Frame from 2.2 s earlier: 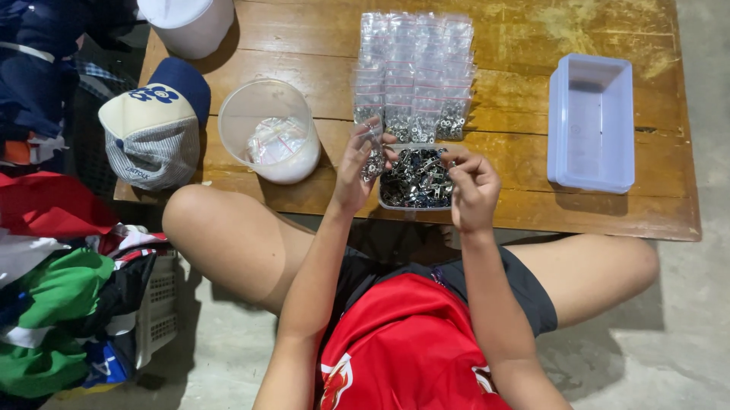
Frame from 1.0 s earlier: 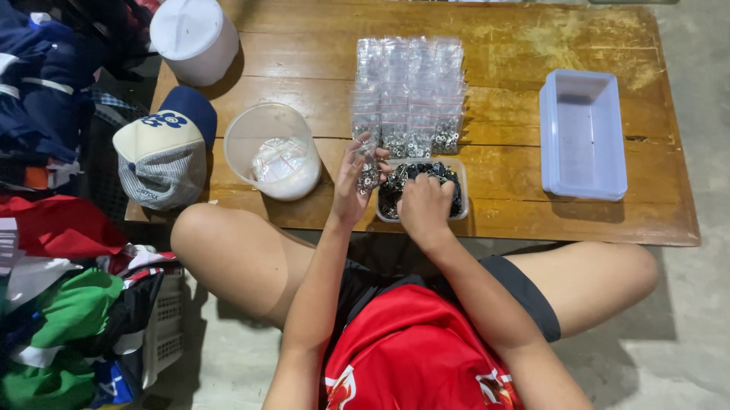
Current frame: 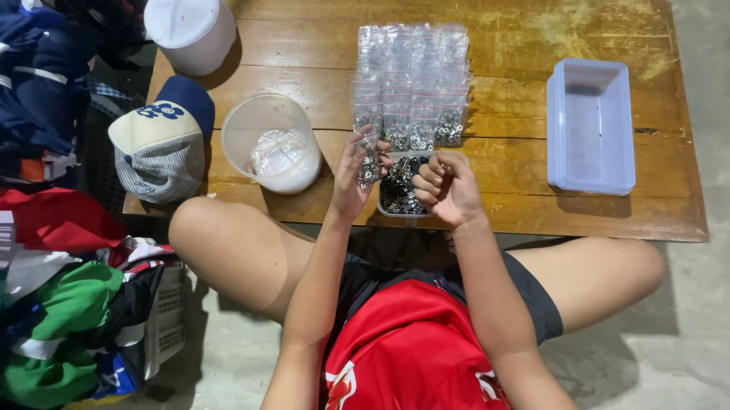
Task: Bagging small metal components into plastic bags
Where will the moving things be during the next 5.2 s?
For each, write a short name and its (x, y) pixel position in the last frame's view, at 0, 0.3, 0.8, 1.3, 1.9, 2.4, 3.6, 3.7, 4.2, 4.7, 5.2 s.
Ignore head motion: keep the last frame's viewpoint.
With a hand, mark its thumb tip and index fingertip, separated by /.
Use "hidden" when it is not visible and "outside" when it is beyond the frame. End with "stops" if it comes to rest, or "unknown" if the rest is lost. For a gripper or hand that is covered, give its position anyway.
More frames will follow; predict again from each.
small zip bag of metal parts: (368, 163) (368, 163) (360, 161) stops
left hand: (359, 153)/(369, 126) (357, 153)/(368, 126) (350, 150)/(362, 125) (341, 148)/(360, 122) (337, 147)/(356, 123) (338, 148)/(355, 122) (339, 147)/(357, 122) (337, 146)/(356, 121) (339, 147)/(357, 123) stops
right hand: (440, 155)/(444, 174) (450, 155)/(444, 165) (413, 171)/(408, 167) (423, 181)/(414, 180) (415, 182)/(418, 185) (420, 183)/(420, 185) (400, 202)/(393, 203) (407, 198)/(404, 203) (441, 165)/(430, 164) (396, 193)/(394, 181) (424, 183)/(421, 179)

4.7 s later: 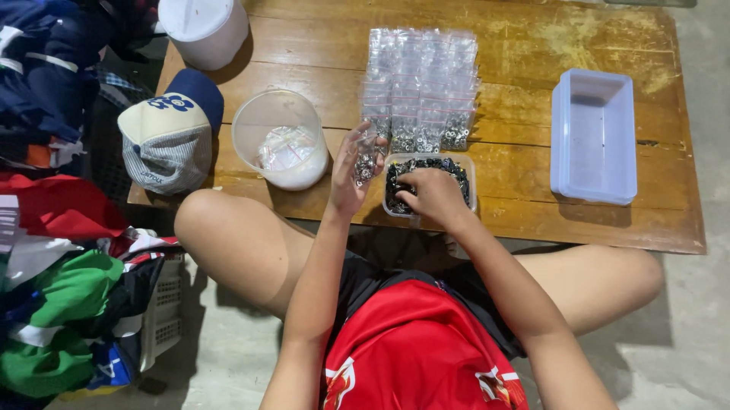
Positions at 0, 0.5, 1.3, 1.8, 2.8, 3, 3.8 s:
small zip bag of metal parts: (365, 161) (364, 160) (365, 159) (367, 161) (368, 163) (370, 160) (421, 174)
handful of small metal parts: hidden hidden (442, 167) (452, 169) (441, 174) (439, 175) (458, 162)
left hand: (353, 146)/(367, 123) (352, 146)/(367, 123) (353, 148)/(367, 124) (357, 149)/(370, 124) (359, 150)/(372, 126) (349, 146)/(381, 126) (431, 185)/(426, 150)
right hand: (401, 194)/(399, 181) (429, 184)/(426, 181) (442, 159)/(442, 162) (458, 162)/(450, 164) (399, 174)/(396, 171) (436, 163)/(431, 163) (488, 138)/(458, 142)

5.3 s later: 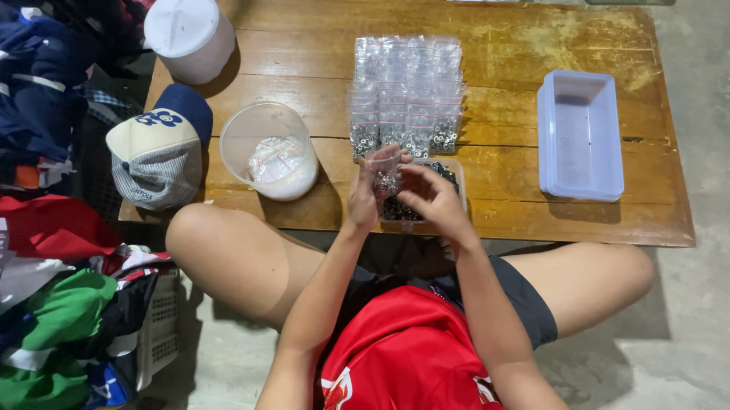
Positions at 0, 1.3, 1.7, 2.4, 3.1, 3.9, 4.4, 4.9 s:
small zip bag of metal parts: (386, 179) (476, 148) (446, 134) stops
left hand: (357, 161)/(396, 147) (398, 172)/(391, 159) (390, 179)/(382, 161) (364, 154)/(352, 143) (386, 157)/(349, 119) (381, 154)/(386, 139) (375, 154)/(367, 145) (375, 158)/(369, 151)
right hand: (398, 196)/(400, 168) (471, 162)/(480, 155) (450, 163)/(455, 152) (443, 149)/(455, 139) stops

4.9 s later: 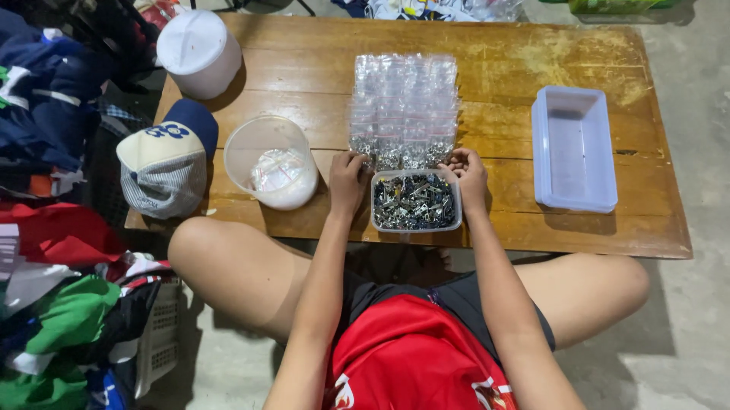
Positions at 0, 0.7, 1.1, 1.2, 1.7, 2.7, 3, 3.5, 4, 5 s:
empty clear zip bag: hidden hidden hidden hidden (279, 141) (396, 198) (401, 189) (409, 182) (416, 196) (410, 184)
left hand: (373, 169)/(367, 161) (292, 176)/(282, 158) (294, 158)/(288, 156) (291, 152)/(289, 151) (284, 125)/(293, 128) (392, 170)/(393, 165) (384, 168)/(385, 173) (398, 179)/(389, 154) (430, 217)/(425, 177) (423, 202)/(407, 194)
right hand: (438, 164)/(454, 152) (442, 160)/(454, 152) (445, 159)/(456, 150) (445, 159)/(456, 151) (452, 160)/(460, 151) (411, 207)/(407, 203) (421, 194)/(419, 194) (434, 185)/(434, 179) (418, 195)/(430, 175) (424, 194)/(431, 178)

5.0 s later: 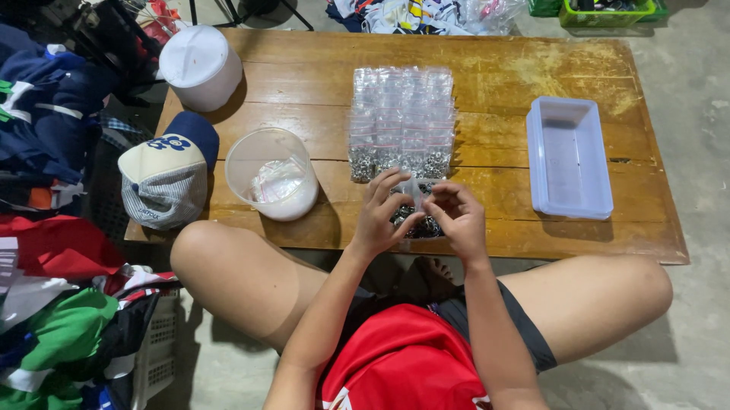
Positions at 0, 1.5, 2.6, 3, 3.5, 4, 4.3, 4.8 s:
empty clear zip bag: (413, 194) (422, 195) (422, 216) (418, 221) (418, 224) (416, 224) (411, 213) (404, 217)
left hand: (426, 211)/(411, 204) (425, 218)/(426, 188) (435, 226)/(432, 201) (430, 231)/(429, 200) (423, 225)/(428, 219) (431, 228)/(431, 209) (427, 226)/(420, 193) (413, 219)/(407, 215)
right hand: (427, 203)/(433, 188) (434, 201)/(435, 188) (423, 214)/(425, 197) (426, 218)/(425, 196) (427, 224)/(420, 195) (427, 224)/(423, 196) (424, 212)/(425, 206) (407, 219)/(406, 221)

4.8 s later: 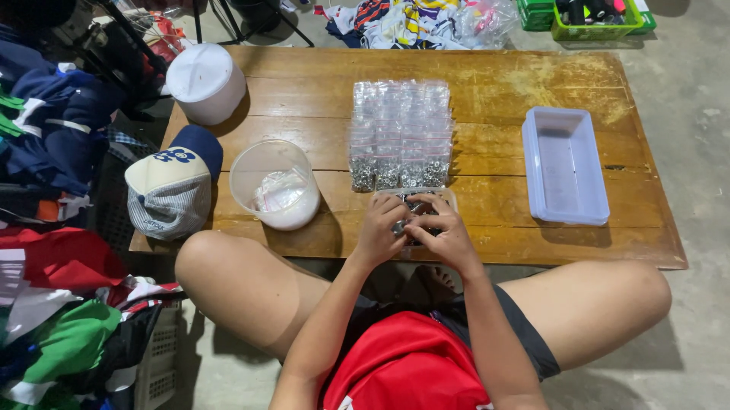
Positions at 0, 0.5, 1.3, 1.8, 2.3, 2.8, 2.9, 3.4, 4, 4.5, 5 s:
empty clear zip bag: (404, 224) (414, 219) (416, 197) (414, 240) (405, 252) (378, 208) (375, 206) (373, 204) (377, 207) (385, 207) (385, 209)
left hand: (412, 227)/(406, 223) (420, 229)/(421, 196) (402, 207)/(395, 180) (399, 214)/(426, 220) (412, 225)/(425, 229) (367, 186)/(396, 179) (361, 185)/(392, 177) (355, 186)/(386, 176) (363, 191)/(389, 177) (381, 203)/(390, 179) (382, 207)/(381, 178)
right hand: (407, 227)/(406, 229) (418, 217)/(415, 216) (440, 204)/(433, 204) (431, 231)/(422, 235) (425, 232)/(415, 239) (407, 226)/(405, 208) (406, 227)/(405, 210) (410, 225)/(406, 219) (410, 221)/(408, 202) (411, 223)/(409, 211) (412, 215)/(410, 209)

